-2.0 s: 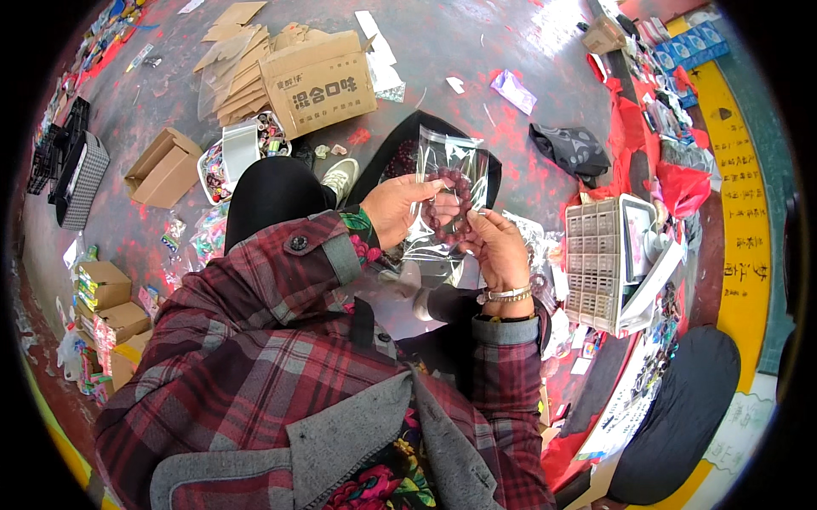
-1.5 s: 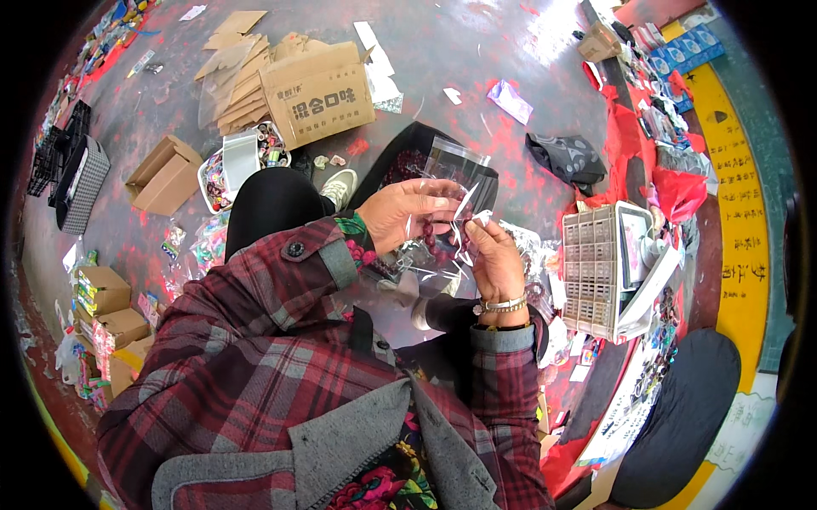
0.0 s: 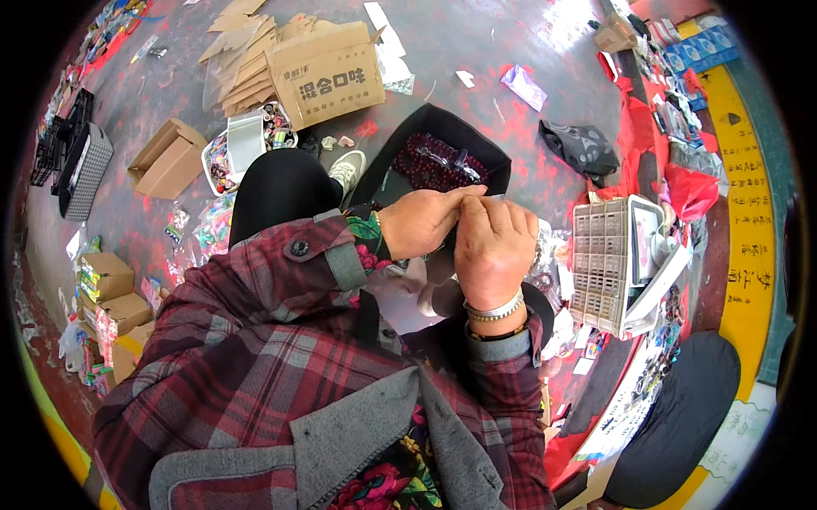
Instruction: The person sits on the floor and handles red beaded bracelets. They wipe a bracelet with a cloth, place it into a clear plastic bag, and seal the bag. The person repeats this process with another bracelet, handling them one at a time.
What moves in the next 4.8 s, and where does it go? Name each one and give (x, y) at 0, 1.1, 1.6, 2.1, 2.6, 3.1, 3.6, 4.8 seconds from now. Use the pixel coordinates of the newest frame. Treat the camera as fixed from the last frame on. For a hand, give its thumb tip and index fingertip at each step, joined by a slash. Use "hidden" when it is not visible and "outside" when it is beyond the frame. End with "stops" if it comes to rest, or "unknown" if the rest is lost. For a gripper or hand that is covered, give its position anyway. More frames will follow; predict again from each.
clear plastic bag with red bead bracelet: hidden (447, 231) (446, 234) (447, 215) (426, 177) (437, 174) (442, 180) (469, 204)
thin clear adhesive backing strip: hidden hidden hidden (526, 196) (550, 183) (513, 204) (485, 220) hidden
left hand: (460, 211)/(483, 185) (462, 198)/(479, 191) (463, 203)/(477, 190) (456, 185)/(474, 181) (405, 122)/(427, 125) (408, 128)/(430, 130) (417, 134)/(437, 137) (447, 162)/(466, 168)
right hand: (473, 211)/(473, 196) (479, 205)/(487, 192) (479, 207)/(484, 201) (553, 200)/(558, 199) (573, 185)/(573, 184) (503, 215)/(504, 217) (466, 223)/(485, 219) (511, 181)/(495, 181)

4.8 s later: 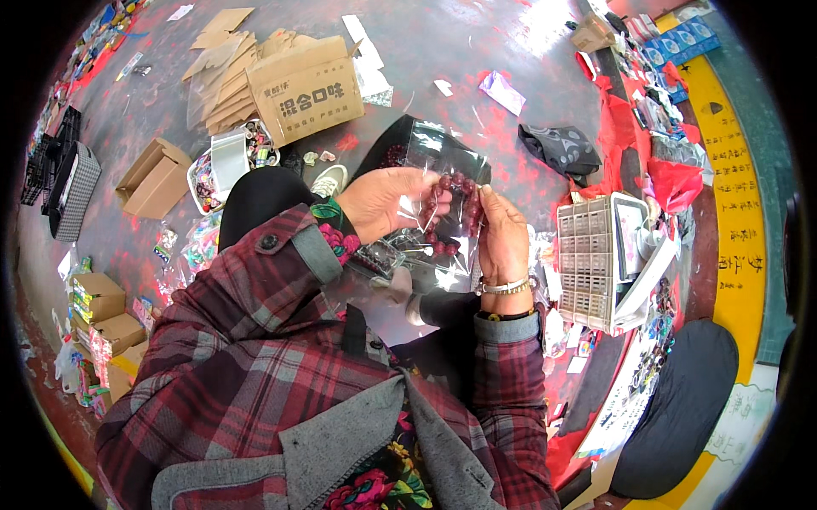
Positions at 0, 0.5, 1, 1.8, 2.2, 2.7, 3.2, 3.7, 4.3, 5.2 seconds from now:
clear plastic bag with red bead bracelet: (447, 213) (443, 214) (446, 213) (427, 172) (425, 181) (434, 192) (429, 206) (435, 228) (445, 207) (441, 237)
left hand: (423, 173)/(442, 178) (433, 192)/(444, 192) (431, 187)/(446, 183) (406, 144)/(425, 146) (410, 152)/(431, 152) (421, 160)/(441, 161) (417, 161)/(440, 167) (428, 178)/(451, 186) (426, 188)/(440, 182) (427, 182)/(447, 179)
right hand: (487, 188)/(472, 190) (486, 192)/(477, 195) (481, 196)/(473, 193) (453, 221)/(447, 220) (459, 215)/(454, 216) (458, 217)/(453, 216) (482, 201)/(485, 179) (500, 203)/(494, 194) (501, 203)/(493, 194) (504, 216)/(498, 202)

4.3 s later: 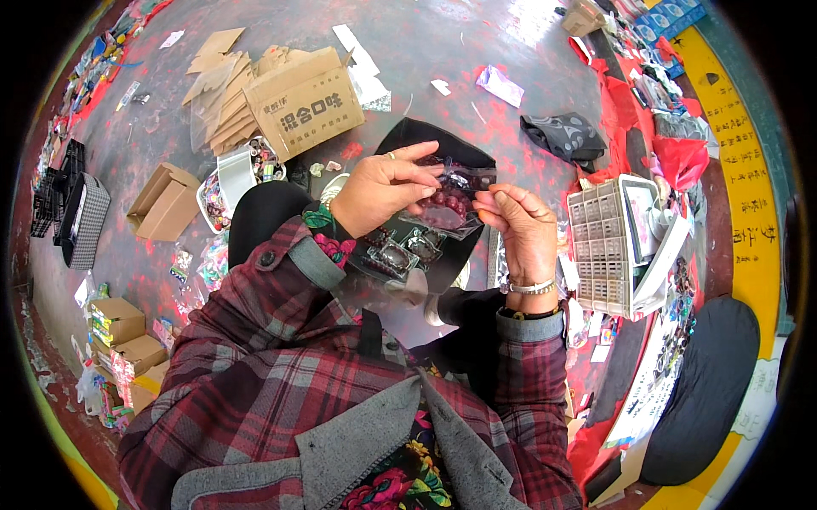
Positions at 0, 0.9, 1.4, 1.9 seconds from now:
clear plastic bag with red bead bracelet: (447, 204) (444, 234) (447, 224) (447, 224)
left hand: (426, 187)/(439, 180) (424, 181)/(444, 176) (413, 177)/(432, 182) (423, 184)/(439, 177)

